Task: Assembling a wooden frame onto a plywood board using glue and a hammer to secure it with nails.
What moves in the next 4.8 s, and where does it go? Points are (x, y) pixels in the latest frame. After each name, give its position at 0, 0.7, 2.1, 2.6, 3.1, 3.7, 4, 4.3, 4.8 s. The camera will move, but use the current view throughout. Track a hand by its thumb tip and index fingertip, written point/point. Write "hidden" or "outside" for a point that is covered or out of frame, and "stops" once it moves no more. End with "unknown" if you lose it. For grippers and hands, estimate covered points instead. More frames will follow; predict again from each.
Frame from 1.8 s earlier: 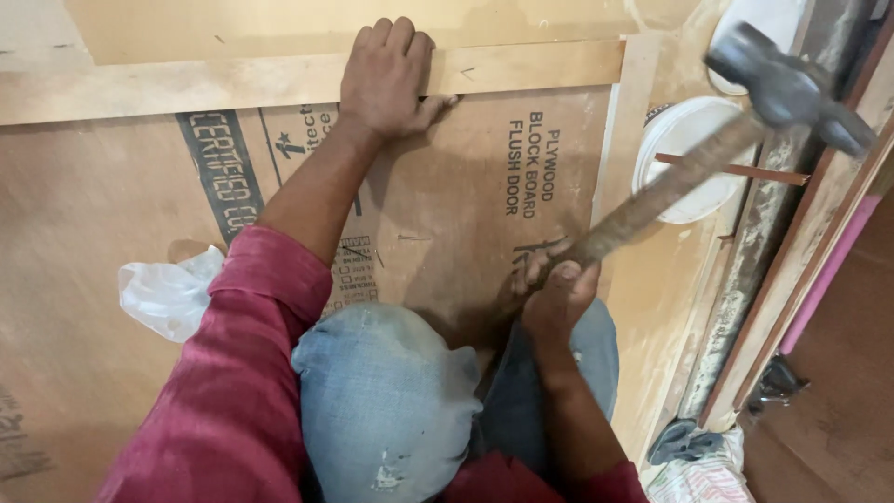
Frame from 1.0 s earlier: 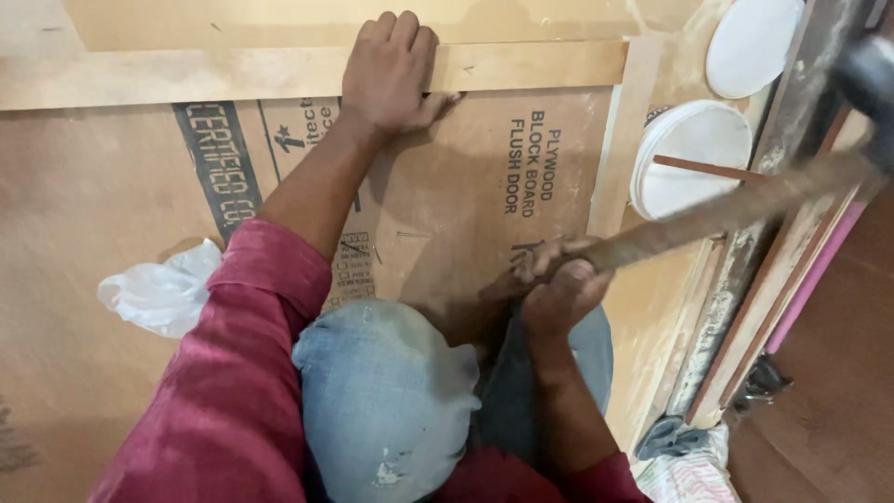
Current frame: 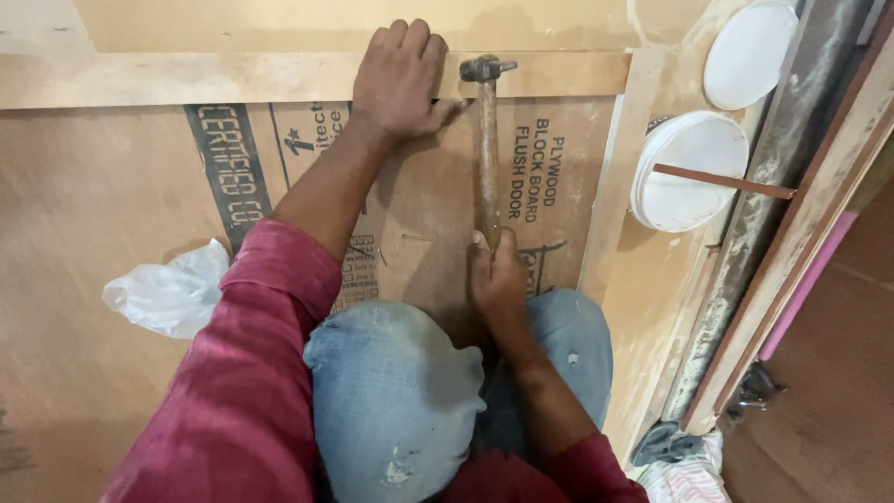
wooden-handled hammer: (487, 168) (491, 180) (492, 189) (397, 195) (337, 183) (367, 198) (359, 199) (363, 215) (358, 208)
small steel nail: hidden hidden hidden (254, 113) (264, 111) (269, 128) (269, 128) (269, 128) hidden
left hand: (458, 103)/(425, 55) (459, 111)/(429, 64) (268, 170)/(282, 156) (257, 110)/(259, 113) (265, 108)/(268, 102) (269, 144)/(216, 86) (265, 130)/(211, 72) stops
right hand: (481, 244)/(491, 237) (486, 241)/(507, 233) (470, 242)/(481, 235) (407, 270)/(419, 258) (366, 264)/(394, 249) (384, 279)/(412, 266) (379, 274)/(404, 263) (367, 274)/(393, 252) (391, 265)/(413, 254)

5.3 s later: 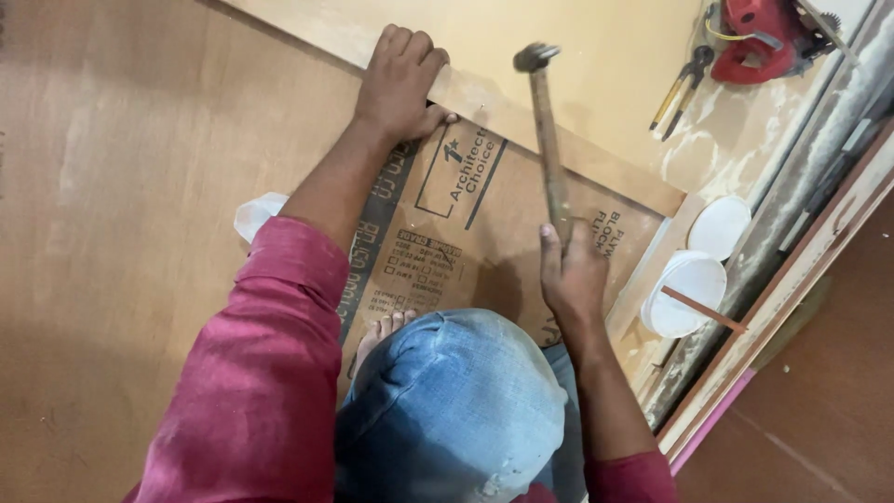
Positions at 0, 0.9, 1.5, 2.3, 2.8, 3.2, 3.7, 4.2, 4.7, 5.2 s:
wooden-handled hammer: (550, 165) (583, 194) (539, 183) (543, 175) (543, 172) (544, 174) (547, 178) (547, 181) (554, 178) (524, 160)
small white plastic bag: (258, 218) (258, 218) (258, 218) (310, 256) (275, 286) (294, 289) stops
bunch of small nails: hidden hidden hidden hidden (275, 345) (345, 201) (345, 182) stops
small steel nail: hidden hidden hidden hidden hidden hidden hidden hidden (359, 94) (376, 6)
left hand: (451, 109)/(442, 51) (447, 114)/(436, 53) (370, 263)/(369, 257) (324, 244)/(320, 230) (268, 338)/(276, 323) (339, 209)/(345, 199) (313, 181)/(311, 168) (338, 164)/(333, 159) (360, 95)/(360, 84) (380, 4)/(383, 6)
right hand: (542, 231)/(558, 232) (540, 239)/(548, 239) (527, 223)/(544, 222) (529, 218)/(543, 219) (531, 217)/(542, 219) (531, 219)/(544, 221) (533, 220)/(545, 224) (533, 222)/(545, 226) (540, 218)/(545, 221) (523, 211)/(523, 217)

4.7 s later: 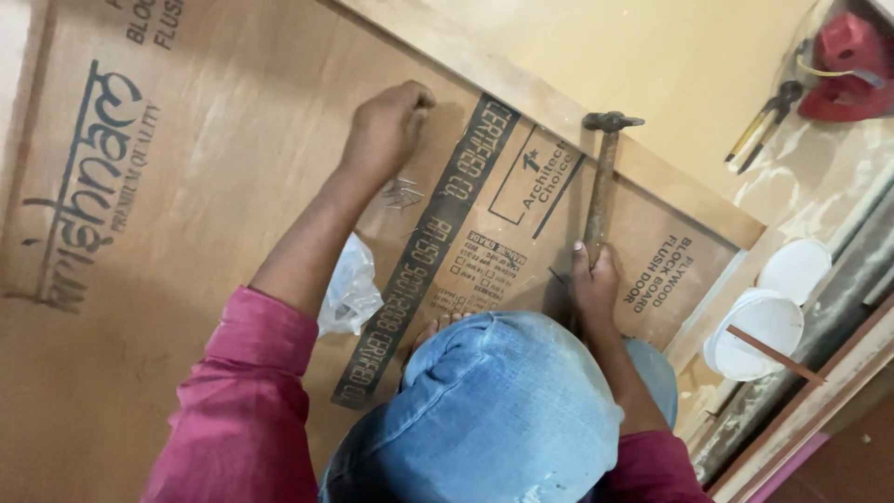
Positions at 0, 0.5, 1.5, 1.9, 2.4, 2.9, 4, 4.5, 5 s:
wooden-handled hammer: (599, 207) (572, 185) (535, 72) (567, 98) (530, 183) (553, 96) (517, 106) (541, 108) (538, 207)
small steel nail: (425, 106) (451, 27) (455, 31) (445, 33) stops
left hand: (423, 108)/(425, 98) (453, 27)/(456, 29) (452, 33)/(456, 38) (442, 58)/outside (430, 50)/outside (433, 56)/outside (433, 55)/outside (434, 61)/outside (389, 132)/(377, 125)
right hand: (581, 245)/(585, 249) (566, 235)/(565, 242) (539, 164)/(566, 155) (570, 176)/(594, 164) (561, 213)/(559, 174) (559, 190)/(576, 162) (544, 171)/(570, 167) (542, 187)/(551, 187) (529, 264)/(536, 267)

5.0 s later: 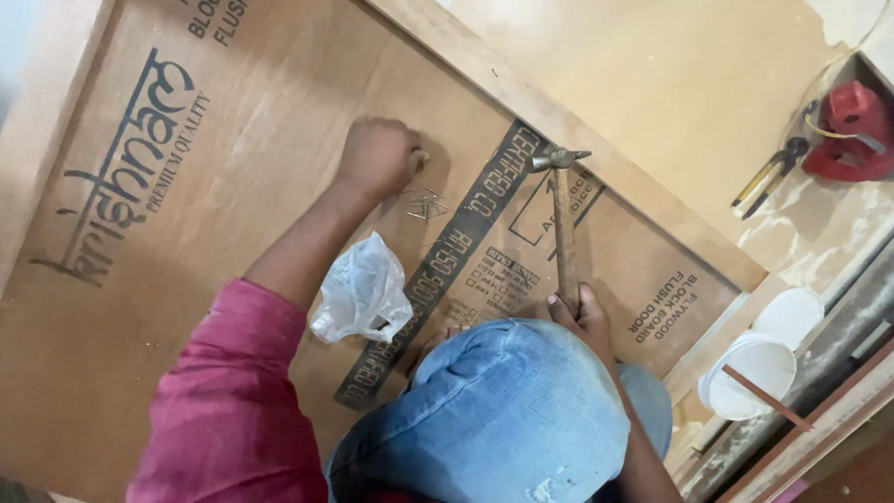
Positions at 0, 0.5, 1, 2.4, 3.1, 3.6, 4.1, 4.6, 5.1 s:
wooden-handled hammer: (564, 245) (619, 163) (577, 136) (583, 138) (604, 147) (645, 98) (706, 131) (613, 131) (561, 161)
small steel nail: hidden hidden (411, 119) (512, 74) (506, 83) stops
left hand: (429, 158)/(419, 150) (407, 194)/(405, 187) (410, 124)/(412, 111) (510, 72)/(512, 80) (494, 92)/(497, 61) (483, 98)/(485, 36) stops
right hand: (551, 299)/(556, 302) (568, 259)/(598, 230) (555, 223)/(567, 208) (589, 219)/(616, 165) (607, 225)/(634, 173) (626, 219)/(672, 164) (615, 216)/(657, 175) (596, 212)/(634, 171) (572, 227)/(595, 182)

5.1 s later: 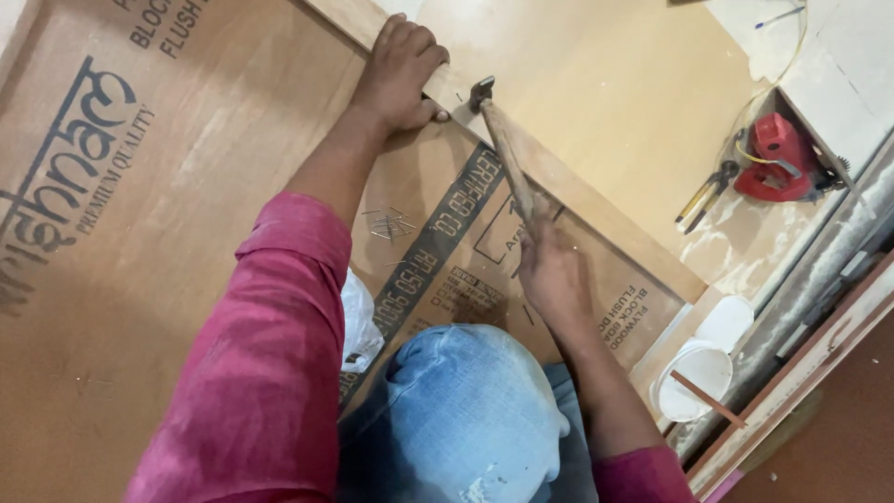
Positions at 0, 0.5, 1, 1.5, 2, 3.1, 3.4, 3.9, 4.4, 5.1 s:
wooden-handled hammer: (515, 175) (526, 166) (511, 218) (538, 279) (538, 279) (538, 279) (538, 279) (532, 234) (530, 230) (456, 86)
yellow-handled pincers: (707, 194) (707, 194) (707, 194) (707, 194) (716, 212) (628, 191) (581, 232) (568, 240) stops
left hand: (444, 113)/(443, 58) (442, 112)/(443, 59) (471, 105)/(467, 50) (664, 219)/(636, 183) (662, 245)/(626, 212) (444, 113)/(442, 102) (405, 179)/(408, 170) (394, 191)/(393, 179) outside outside
right hand: (529, 238)/(548, 195) (526, 240)/(552, 199) (524, 263)/(523, 248) (763, 214)/(768, 214) (715, 221)/(750, 217) (629, 187)/(642, 163) (565, 217)/(568, 210) (528, 272)/(556, 258) (511, 289)/(517, 279) (465, 142)/(474, 120)

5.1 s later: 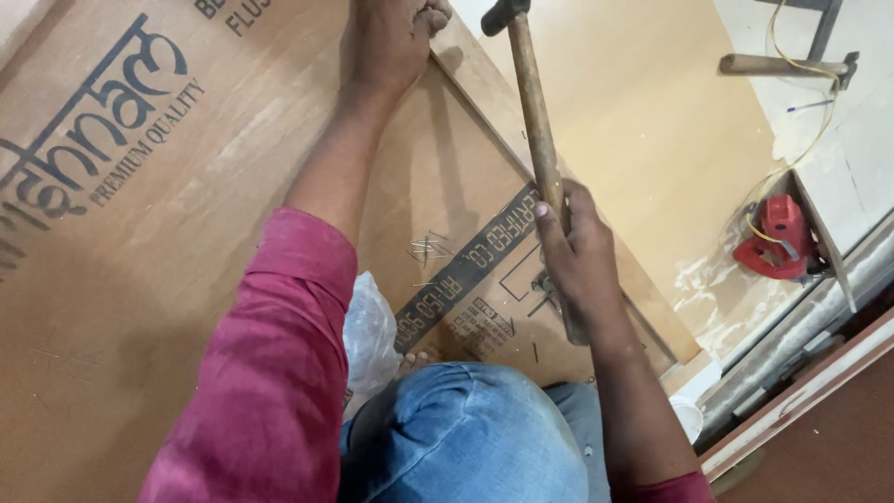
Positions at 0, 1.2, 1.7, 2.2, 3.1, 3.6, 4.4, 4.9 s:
wooden-handled hammer: (541, 147) (527, 104) (558, 175) outside outside (526, 66) (514, 92) (563, 78)
left hand: (433, 9)/(433, 8) (435, 11)/(431, 10) (436, 47)/outside (438, 71)/outside (433, 71)/outside (432, 75)/outside stops
right hand: (540, 206)/(549, 185) (543, 182)/(562, 126) (565, 232)/(578, 193) outside outside (538, 196)/(561, 132) (528, 192)/(550, 133) (541, 205)/(568, 163)

